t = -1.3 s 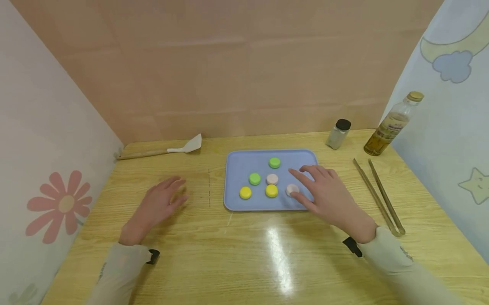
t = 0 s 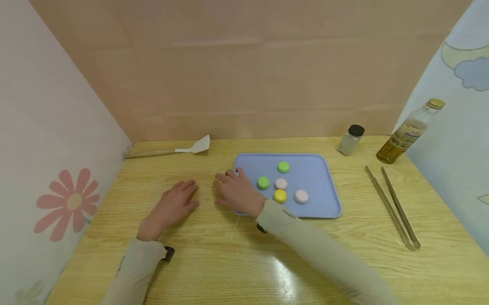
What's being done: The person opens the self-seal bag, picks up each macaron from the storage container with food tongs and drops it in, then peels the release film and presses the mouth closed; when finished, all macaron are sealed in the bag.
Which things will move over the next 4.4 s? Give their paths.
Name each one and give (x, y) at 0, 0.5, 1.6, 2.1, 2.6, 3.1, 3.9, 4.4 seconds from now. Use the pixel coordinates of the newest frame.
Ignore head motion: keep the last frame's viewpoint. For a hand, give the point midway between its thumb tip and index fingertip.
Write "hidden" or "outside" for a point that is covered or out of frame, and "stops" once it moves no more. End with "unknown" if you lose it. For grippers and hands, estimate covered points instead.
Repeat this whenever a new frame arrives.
left hand: (200, 195) (198, 194) (196, 193) (194, 190) (192, 188) stops
right hand: (218, 197) (219, 201) (219, 200) (220, 201) (219, 201) (220, 202) (221, 198) (248, 198)

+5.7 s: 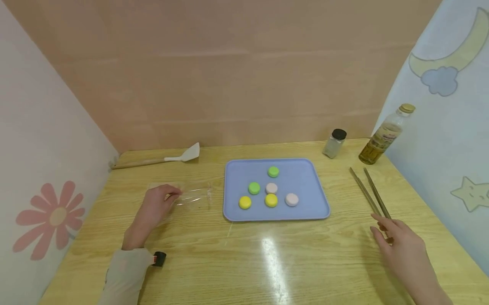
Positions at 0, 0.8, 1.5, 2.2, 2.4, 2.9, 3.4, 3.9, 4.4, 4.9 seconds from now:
metal food tongs: (376, 206) (378, 208) (376, 205) (378, 202) (376, 202) (369, 202) (353, 207) (341, 217) (332, 215) (331, 215)
right hand: (379, 227) (400, 223) (387, 209) (394, 211) (395, 211) (390, 213) (380, 220) (369, 231) (358, 227) (354, 224)

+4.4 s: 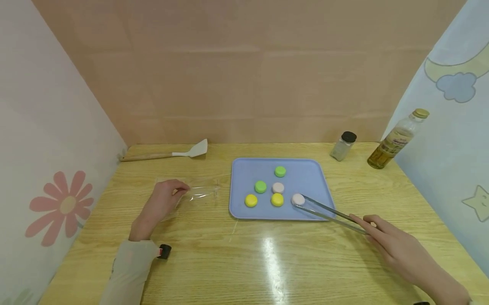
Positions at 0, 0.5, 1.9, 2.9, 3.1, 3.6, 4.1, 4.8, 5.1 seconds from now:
metal food tongs: (338, 218) (337, 218) (278, 198) (257, 197) (256, 197) (239, 196) (230, 195) (221, 198) (221, 200)
pale pink macaron: (298, 200) (297, 201) (236, 191) (216, 193) (214, 194) (198, 194) (190, 197) (180, 202) (179, 205)
right hand: (365, 231) (361, 228) (298, 201) (273, 200) (272, 199) (261, 196) (246, 196) (237, 199) (236, 199)

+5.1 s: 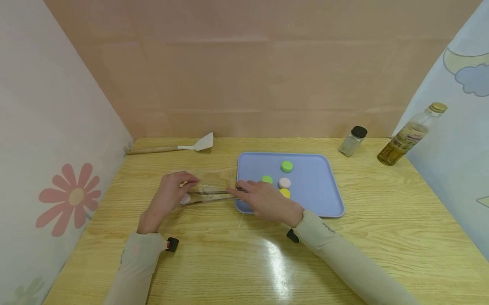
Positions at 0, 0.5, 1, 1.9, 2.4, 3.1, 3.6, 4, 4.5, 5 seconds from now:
metal food tongs: (226, 196) (230, 195) (261, 194) (308, 207) (331, 212) (323, 210) (323, 209) (313, 205) (285, 196) (263, 190)
yellow macaron: (285, 193) (285, 193) (285, 193) (285, 193) (285, 193) (285, 193) (284, 196) (273, 191) (244, 186) (224, 183)
right hand: (242, 195) (249, 196) (279, 198) (333, 219) (356, 225) (344, 223) (345, 220) (335, 216) (303, 202) (277, 195)

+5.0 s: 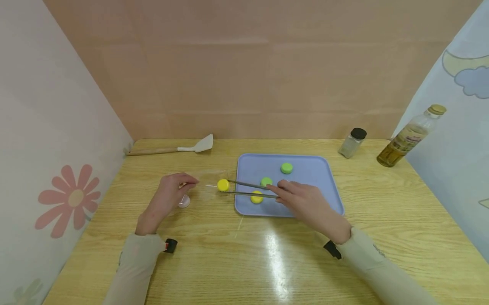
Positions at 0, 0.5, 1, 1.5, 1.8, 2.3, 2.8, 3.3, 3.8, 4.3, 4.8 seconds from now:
metal food tongs: (263, 191) (244, 189) (232, 189) (226, 188) (224, 188) (230, 189) (249, 191) (270, 194) (294, 202) (306, 210) (301, 210)
yellow macaron: (223, 185) (204, 187) (194, 189) (190, 189) stops
right hand: (277, 197) (253, 194) (240, 193) (233, 192) (231, 192) (238, 193) (259, 195) (286, 201) (314, 211) (328, 221) (320, 221)

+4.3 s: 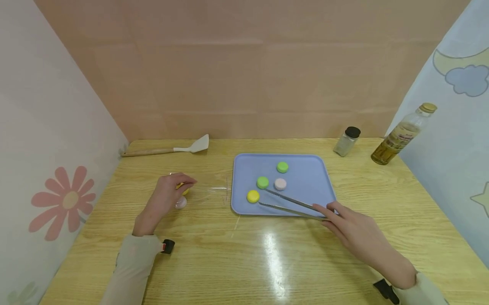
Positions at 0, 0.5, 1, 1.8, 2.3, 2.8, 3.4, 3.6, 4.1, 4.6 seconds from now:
metal food tongs: (302, 208) (297, 208) (291, 206) (288, 205) (277, 198) (258, 194) (240, 191) (237, 190) (233, 188) (242, 190)
yellow macaron: (253, 196) (253, 196) (253, 196) (250, 195) (238, 189) (219, 189) (201, 188) (197, 188) stops
right hand: (323, 219) (316, 219) (308, 215) (305, 211) (291, 204) (269, 199) (247, 194) (243, 193) (239, 192) (247, 194)

